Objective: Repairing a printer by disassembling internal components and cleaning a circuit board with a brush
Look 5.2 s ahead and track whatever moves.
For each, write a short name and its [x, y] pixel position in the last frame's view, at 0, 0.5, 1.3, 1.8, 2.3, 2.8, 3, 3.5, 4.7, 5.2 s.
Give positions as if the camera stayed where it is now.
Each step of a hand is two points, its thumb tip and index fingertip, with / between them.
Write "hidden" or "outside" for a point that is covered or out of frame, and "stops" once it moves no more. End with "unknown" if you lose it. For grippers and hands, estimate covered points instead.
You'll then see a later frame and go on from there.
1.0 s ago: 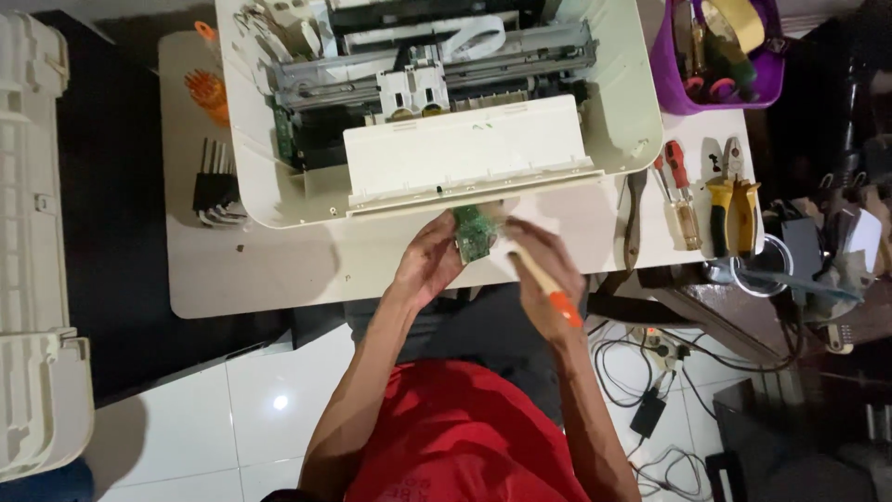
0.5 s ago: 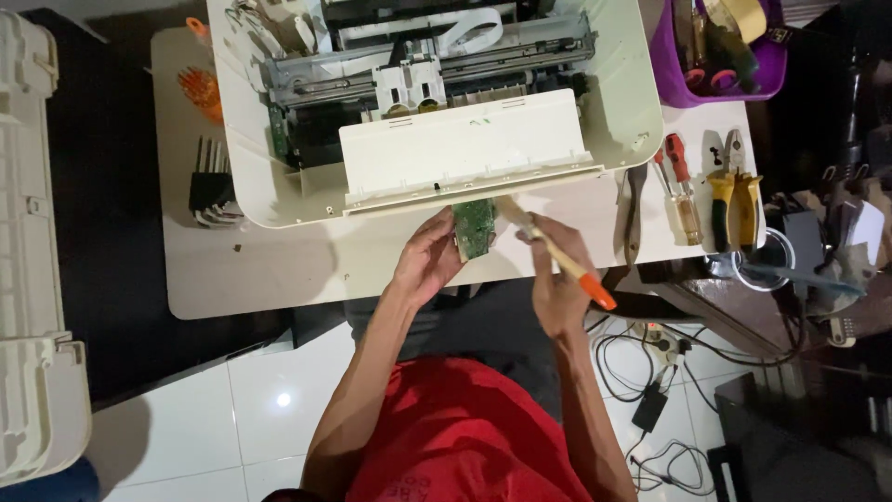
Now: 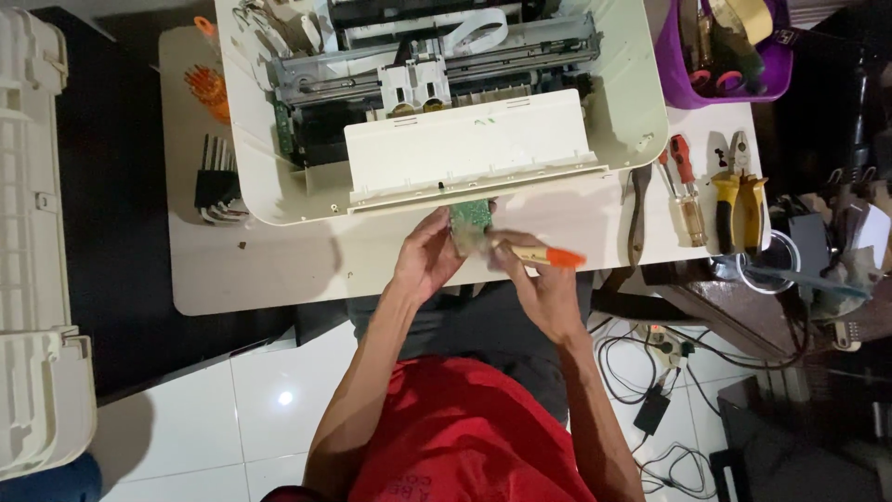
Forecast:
wooden paintbrush with orange tip: [520, 251] [544, 242] [509, 284] [524, 291] [546, 252] [547, 240] [561, 245] [553, 242] [550, 245] [541, 231]
left hand: [453, 210]/[460, 205] [459, 212]/[470, 201] [439, 202]/[497, 196] [448, 202]/[498, 195] [450, 213]/[464, 206] [445, 210]/[460, 207] [446, 207]/[462, 203] [445, 205]/[461, 201] [454, 207]/[482, 200] [451, 191]/[466, 182]
right hand: [505, 250]/[500, 259] [509, 248]/[516, 235] [494, 261]/[496, 261] [512, 274]/[513, 275] [531, 238]/[528, 233] [526, 229]/[523, 221] [544, 229]/[530, 223] [535, 233]/[531, 223] [531, 244]/[524, 226] [525, 233]/[521, 222]

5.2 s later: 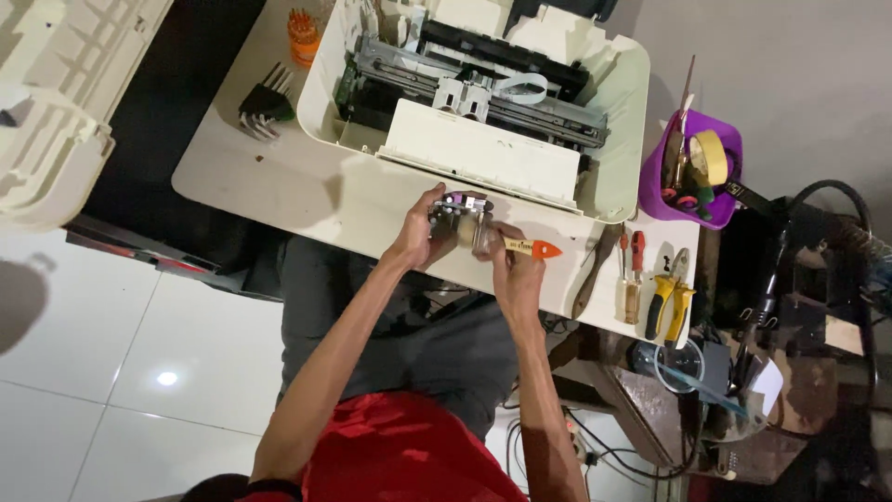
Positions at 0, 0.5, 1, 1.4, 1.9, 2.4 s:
small green circuit board: [459, 215] [461, 225] [447, 234] [438, 239] [442, 234] [447, 234]
wooden paintbrush with orange tip: [509, 243] [509, 256] [502, 271] [477, 260] [473, 259] [478, 269]
left hand: [450, 185]/[463, 191] [451, 196]/[464, 199] [439, 204]/[451, 203] [426, 238]/[420, 202] [441, 197]/[447, 193] [443, 226]/[449, 208]
right hand: [496, 238]/[496, 229] [503, 249]/[500, 240] [490, 253]/[490, 239] [457, 247]/[460, 236] [457, 244]/[461, 237] [465, 258]/[468, 252]

